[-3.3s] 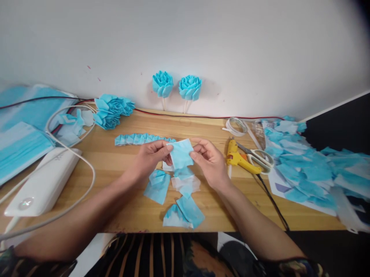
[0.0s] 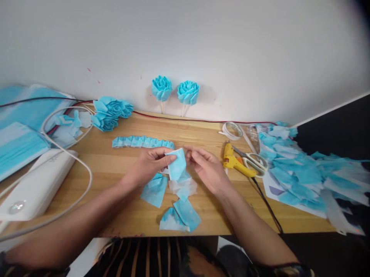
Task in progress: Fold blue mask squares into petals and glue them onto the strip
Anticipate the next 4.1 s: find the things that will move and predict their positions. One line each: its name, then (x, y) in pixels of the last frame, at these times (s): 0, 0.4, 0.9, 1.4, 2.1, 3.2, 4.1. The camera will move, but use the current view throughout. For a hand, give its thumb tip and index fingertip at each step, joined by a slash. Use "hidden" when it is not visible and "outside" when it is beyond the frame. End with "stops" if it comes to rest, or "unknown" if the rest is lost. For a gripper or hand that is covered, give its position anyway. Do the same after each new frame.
blue and white mask square: (177, 163) (177, 164) (181, 160) (178, 159) (176, 155) (177, 157) (178, 157)
left hand: (179, 157)/(179, 159) (177, 158)/(180, 150) (173, 149)/(173, 142) (176, 153)/(176, 163) (172, 150)/(177, 149) (178, 157)/(174, 161) (177, 161)/(178, 157)
right hand: (190, 153)/(184, 147) (185, 163)/(175, 155) (188, 158)/(188, 159) (187, 164)/(177, 166) (188, 161)/(186, 157) (187, 159)/(189, 159) (199, 154)/(191, 139)

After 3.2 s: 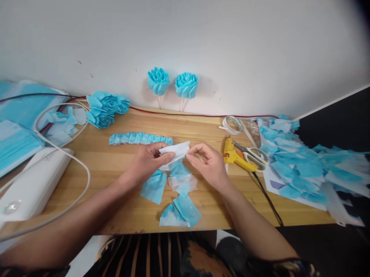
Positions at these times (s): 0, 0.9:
right hand: (186, 155)/(188, 154) (198, 150)/(190, 134)

